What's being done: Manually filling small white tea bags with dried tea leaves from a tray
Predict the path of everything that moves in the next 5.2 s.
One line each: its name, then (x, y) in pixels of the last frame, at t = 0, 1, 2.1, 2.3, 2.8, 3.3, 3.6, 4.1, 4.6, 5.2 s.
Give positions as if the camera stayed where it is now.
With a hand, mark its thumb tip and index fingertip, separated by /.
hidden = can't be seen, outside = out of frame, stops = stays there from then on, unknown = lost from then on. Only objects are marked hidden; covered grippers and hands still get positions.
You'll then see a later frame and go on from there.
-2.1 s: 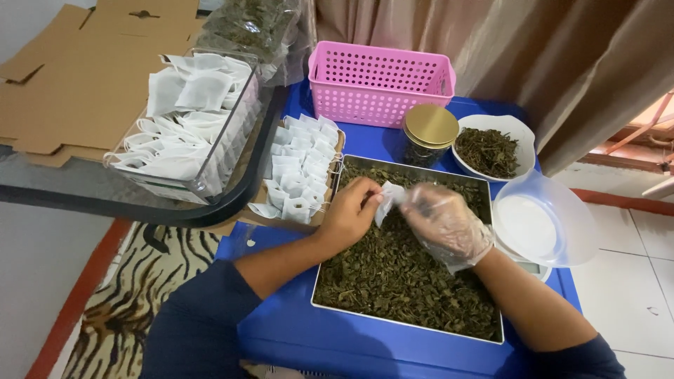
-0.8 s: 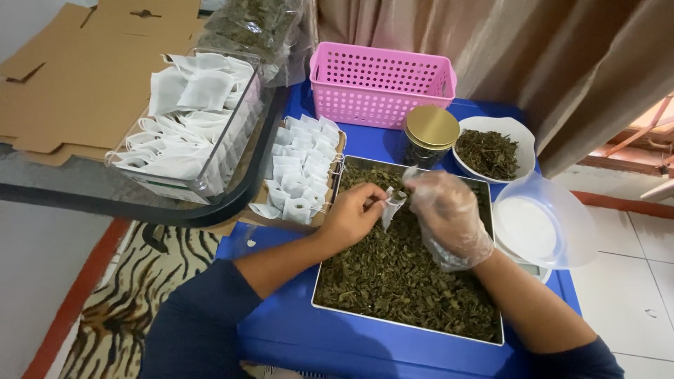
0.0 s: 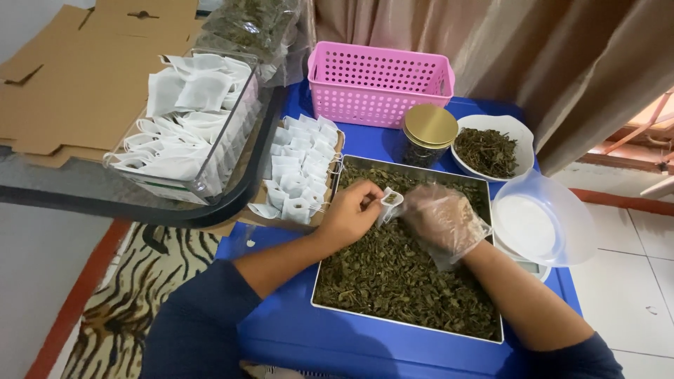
right hand: (398, 197)/(405, 191) (404, 206)/(409, 206) (397, 205)/(401, 209) (399, 204)/(405, 203) (387, 219)/(398, 218) (393, 206)/(397, 206) (398, 194)/(404, 199) (408, 199)/(412, 200) (395, 199)/(408, 202) (397, 202)/(405, 200)

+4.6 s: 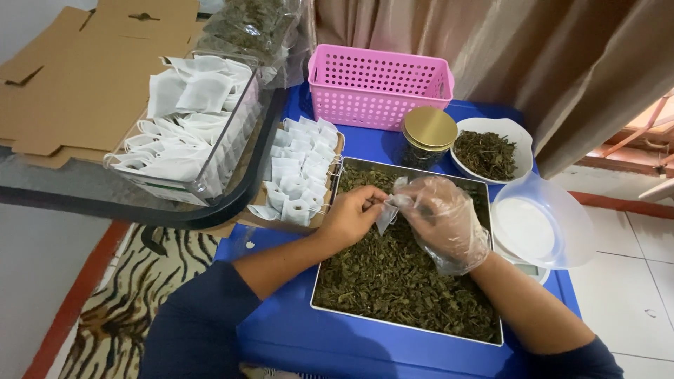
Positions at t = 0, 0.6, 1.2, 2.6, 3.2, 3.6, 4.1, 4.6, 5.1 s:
right hand: (395, 200)/(408, 203) (396, 204)/(404, 202) (410, 201)/(409, 204) (395, 204)/(404, 208) (386, 228)/(390, 232) (403, 201)/(400, 195) (391, 206)/(402, 201) (384, 213)/(395, 215) (395, 222)/(399, 228)

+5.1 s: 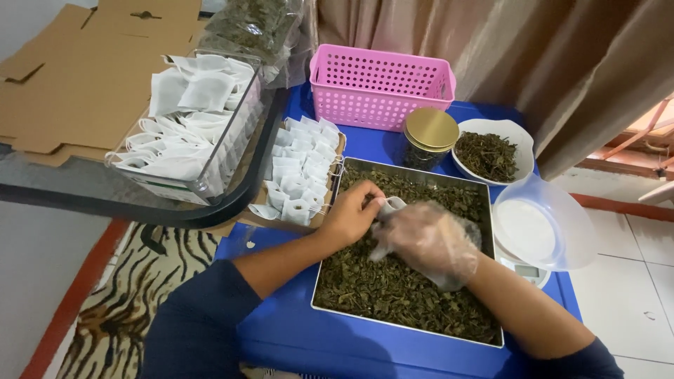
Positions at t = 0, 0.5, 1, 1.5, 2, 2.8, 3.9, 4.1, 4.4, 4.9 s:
right hand: (396, 223)/(400, 229) (406, 207)/(404, 210) (405, 200)/(401, 189) (388, 232)/(384, 233) (406, 203)/(408, 200) (403, 200)/(404, 195) (395, 205)/(400, 199) (391, 207)/(396, 208) (404, 201)/(410, 197) (392, 209)/(405, 220)

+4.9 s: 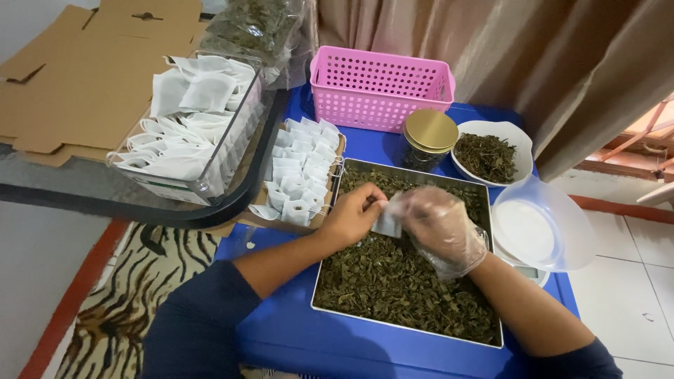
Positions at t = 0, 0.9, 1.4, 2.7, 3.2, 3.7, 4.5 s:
small white tea bag: (388, 220) (388, 213) (388, 212) (388, 216) (422, 198) (528, 227) hidden
left hand: (381, 203)/(383, 204) (375, 195)/(379, 196) (375, 196)/(379, 197) (381, 205)/(384, 205) (391, 218)/(396, 202) (398, 297)/(421, 251) (391, 263)/(407, 249)
right hand: (392, 210)/(405, 221) (396, 239)/(410, 234) (393, 232)/(402, 231) (394, 211)/(406, 217) (441, 191)/(447, 203) (537, 200)/(528, 188) (540, 209)/(527, 199)

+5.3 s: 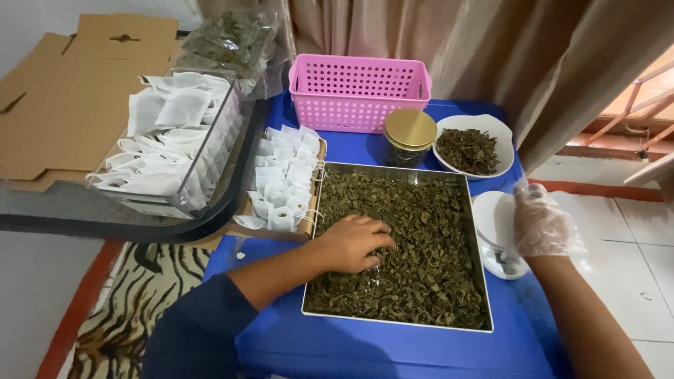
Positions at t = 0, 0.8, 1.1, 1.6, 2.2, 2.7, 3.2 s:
small white tea bag: hidden hidden hidden (498, 201) (393, 226) (385, 223) (385, 225)
left hand: (378, 262)/(395, 245) (377, 263)/(394, 246) (376, 263)/(395, 247) (378, 263)/(396, 246) (379, 230)/(380, 226) (385, 233)/(386, 216) (379, 220)/(377, 222)
right hand: (518, 246)/(517, 184) (533, 192)/(535, 186) (521, 190)/(535, 196) (502, 192)/(498, 200) (393, 221)/(401, 221) (393, 233)/(404, 234) (514, 172)/(512, 200)

